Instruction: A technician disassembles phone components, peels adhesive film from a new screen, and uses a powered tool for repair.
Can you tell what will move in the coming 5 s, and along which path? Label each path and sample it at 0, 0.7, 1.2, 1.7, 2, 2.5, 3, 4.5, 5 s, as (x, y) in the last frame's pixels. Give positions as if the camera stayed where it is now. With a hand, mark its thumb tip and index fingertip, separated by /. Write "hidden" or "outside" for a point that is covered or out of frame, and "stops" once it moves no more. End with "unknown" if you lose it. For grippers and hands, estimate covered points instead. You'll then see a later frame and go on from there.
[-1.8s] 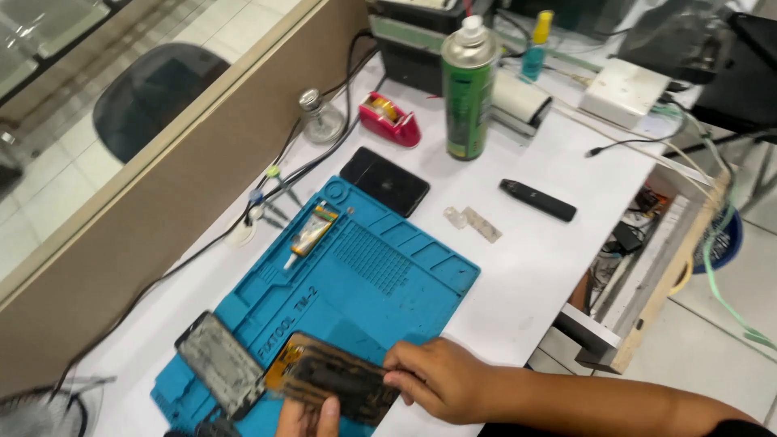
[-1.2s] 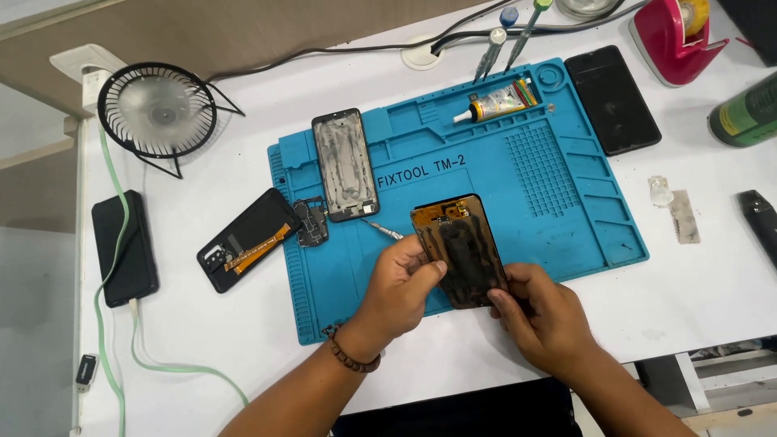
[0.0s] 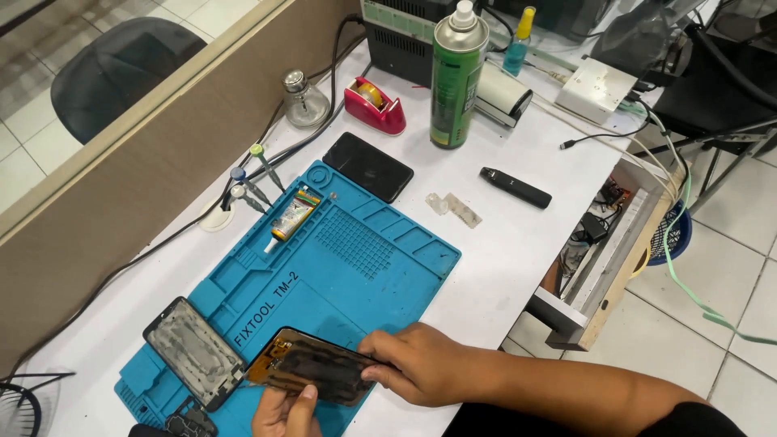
phone screen panel with orange flex cable: (311, 365) (317, 366) (256, 382) (181, 429) outside outside outside (221, 400) outside
green rotary glue remover tool: hidden hidden hidden hidden hidden hidden hidden (470, 204) (276, 350)
left hand: (311, 387)/(293, 362) (317, 382)/(325, 374) (254, 408)/(261, 417) outside/(188, 433) outside outside outside (205, 401)/(208, 373) outside/(116, 420)
right hand: (368, 372)/(365, 360) (365, 381)/(365, 372) (316, 396)/(314, 387) (238, 425)/(239, 427) outside outside (109, 435)/(124, 429) (463, 239)/(445, 206) (287, 365)/(259, 355)

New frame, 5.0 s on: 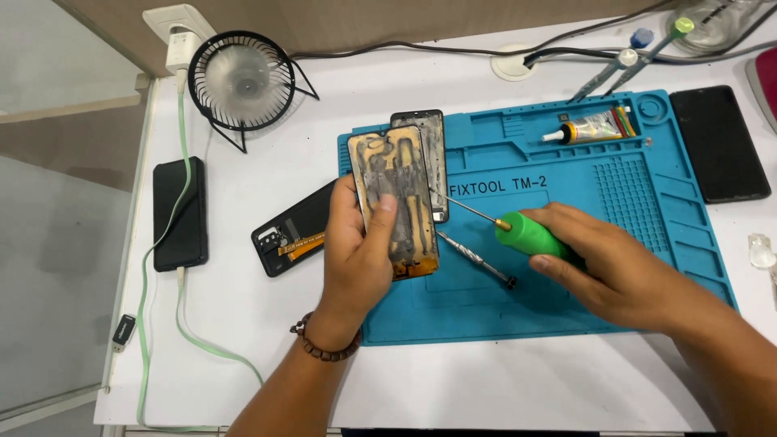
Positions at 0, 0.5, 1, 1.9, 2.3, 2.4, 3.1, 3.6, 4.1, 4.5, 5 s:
phone screen panel with orange flex cable: (395, 203) (417, 195) (387, 176) (386, 178) (386, 178) (385, 178) (397, 190) (412, 203) (424, 211) (427, 213) (432, 216)
green rotary glue remover tool: (532, 237) (537, 255) (535, 268) (534, 263) (532, 266) (532, 266) (536, 260) (538, 258) (541, 251) (543, 248) (544, 244)
left hand: (392, 201)/(388, 172) (428, 220)/(392, 164) (406, 215)/(352, 158) (403, 215)/(355, 157) (404, 216)/(354, 159) (404, 218)/(353, 160) (411, 223)/(378, 167) (420, 233)/(397, 179) (422, 224)/(411, 186) (424, 227)/(414, 187) (429, 230)/(418, 189)
right hand: (535, 259)/(506, 225) (534, 282)/(517, 237) (531, 291)/(516, 250) (530, 291)/(520, 247) (529, 291)/(520, 249) (531, 289)/(520, 248) (533, 284)/(523, 243) (535, 279)/(525, 238) (536, 271)/(526, 235) (538, 268)/(531, 234) (540, 263)/(533, 228)

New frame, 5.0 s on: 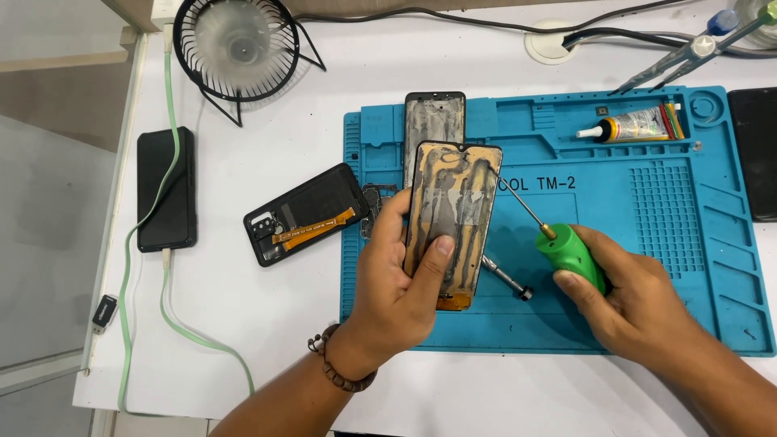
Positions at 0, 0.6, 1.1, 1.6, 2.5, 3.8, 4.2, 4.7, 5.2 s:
phone screen panel with orange flex cable: (450, 225) (457, 227) (458, 227) (457, 229) (460, 234) (468, 240) stops
left hand: (447, 242)/(435, 190) (454, 243)/(443, 187) (454, 244)/(443, 186) (454, 244)/(444, 189) (457, 247)/(448, 192) (466, 252)/(457, 198) stops
right hand: (562, 278)/(556, 237) (564, 274)/(557, 233) (557, 281)/(551, 241) (560, 276)/(551, 239) (552, 291)/(546, 245) (554, 284)/(546, 244) stops

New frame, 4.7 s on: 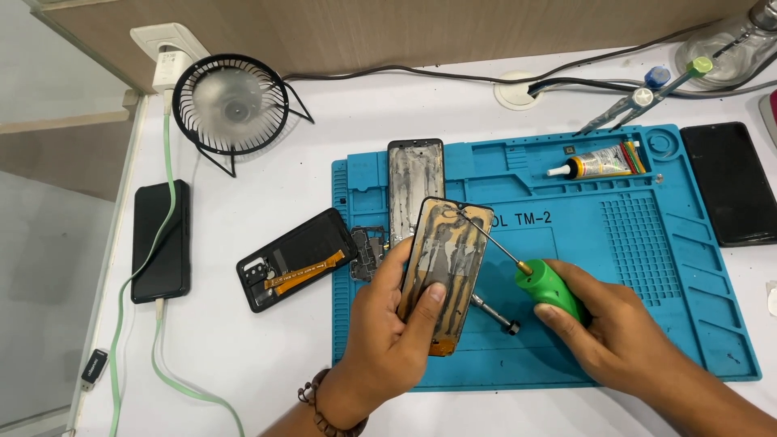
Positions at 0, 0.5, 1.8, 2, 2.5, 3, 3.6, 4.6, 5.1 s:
phone screen panel with orange flex cable: (443, 274) (446, 277) (458, 284) (458, 283) (458, 284) (455, 284) (468, 280) (490, 293) (487, 308)
green rotary glue remover tool: (546, 290) (548, 290) (548, 290) (548, 290) (548, 290) (545, 290) (582, 274) (598, 279) (586, 282)
left hand: (441, 289)/(432, 236) (443, 289)/(436, 237) (453, 299)/(438, 244) (453, 298)/(439, 244) (455, 298)/(442, 243) (453, 297)/(438, 244) (455, 301)/(454, 250) (468, 306)/(462, 248) (425, 287)/(439, 240)
right hand: (540, 311)/(528, 271) (540, 312)/(529, 272) (541, 310)/(529, 272) (540, 310)/(529, 273) (542, 311)/(530, 272) (535, 313)/(526, 270) (576, 275)/(551, 250) (552, 294)/(567, 250) (549, 299)/(559, 249)

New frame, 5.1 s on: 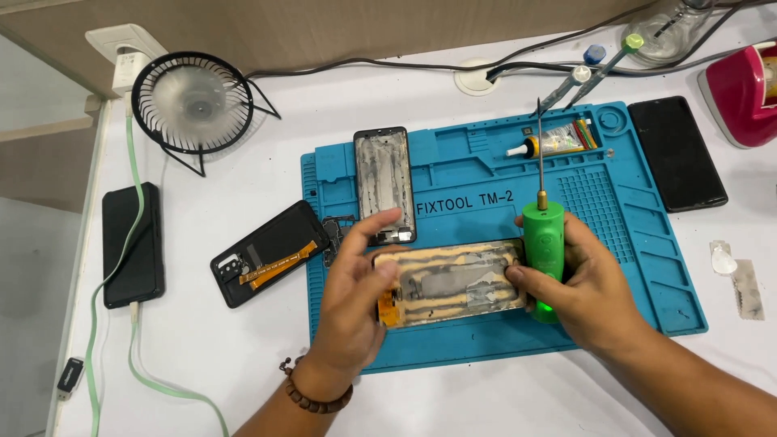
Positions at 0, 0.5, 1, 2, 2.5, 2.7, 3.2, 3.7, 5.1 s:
phone screen panel with orange flex cable: (452, 283) (384, 250) (316, 240) (317, 247) (312, 247) (311, 249) (314, 245) (316, 245) (332, 240)
green rotary glue remover tool: (544, 252) (515, 271) (497, 288) (498, 291) (498, 292) (507, 288) stops
left hand: (387, 265)/(401, 220) (409, 268)/(404, 236) (353, 247)/(326, 214) (354, 252)/(332, 222) (350, 251)/(329, 226) (348, 254)/(325, 229) (350, 252)/(326, 226) (353, 250)/(329, 222) (367, 251)/(357, 228)
right hand: (511, 272)/(519, 224) (497, 297)/(485, 253) (495, 311)/(477, 266) (490, 316)/(476, 276) (495, 314)/(482, 271) (501, 311)/(491, 265) stops

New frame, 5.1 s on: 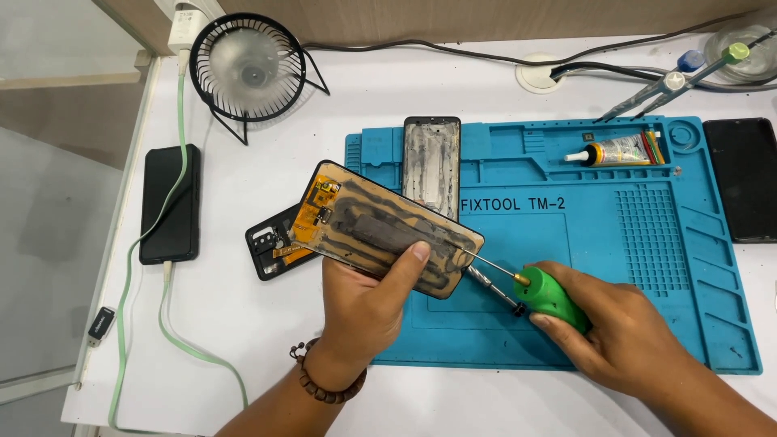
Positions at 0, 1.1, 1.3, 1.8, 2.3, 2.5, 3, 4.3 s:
phone screen panel with orange flex cable: (386, 229) (403, 238) (410, 236) (399, 224) (399, 227) (400, 227) (397, 227) (426, 244)
left hand: (423, 245)/(413, 220) (429, 261)/(423, 223) (429, 250)/(408, 200) (405, 233)/(395, 197) (404, 236)/(398, 205) (405, 238)/(397, 201) (404, 238)/(395, 204) (430, 256)/(428, 230)
right hand: (539, 322)/(532, 272) (551, 325)/(537, 269) (539, 338)/(532, 284) (537, 329)/(530, 282) (534, 330)/(527, 283) (534, 329)/(529, 282) (529, 334)/(522, 287) (540, 321)/(536, 271)

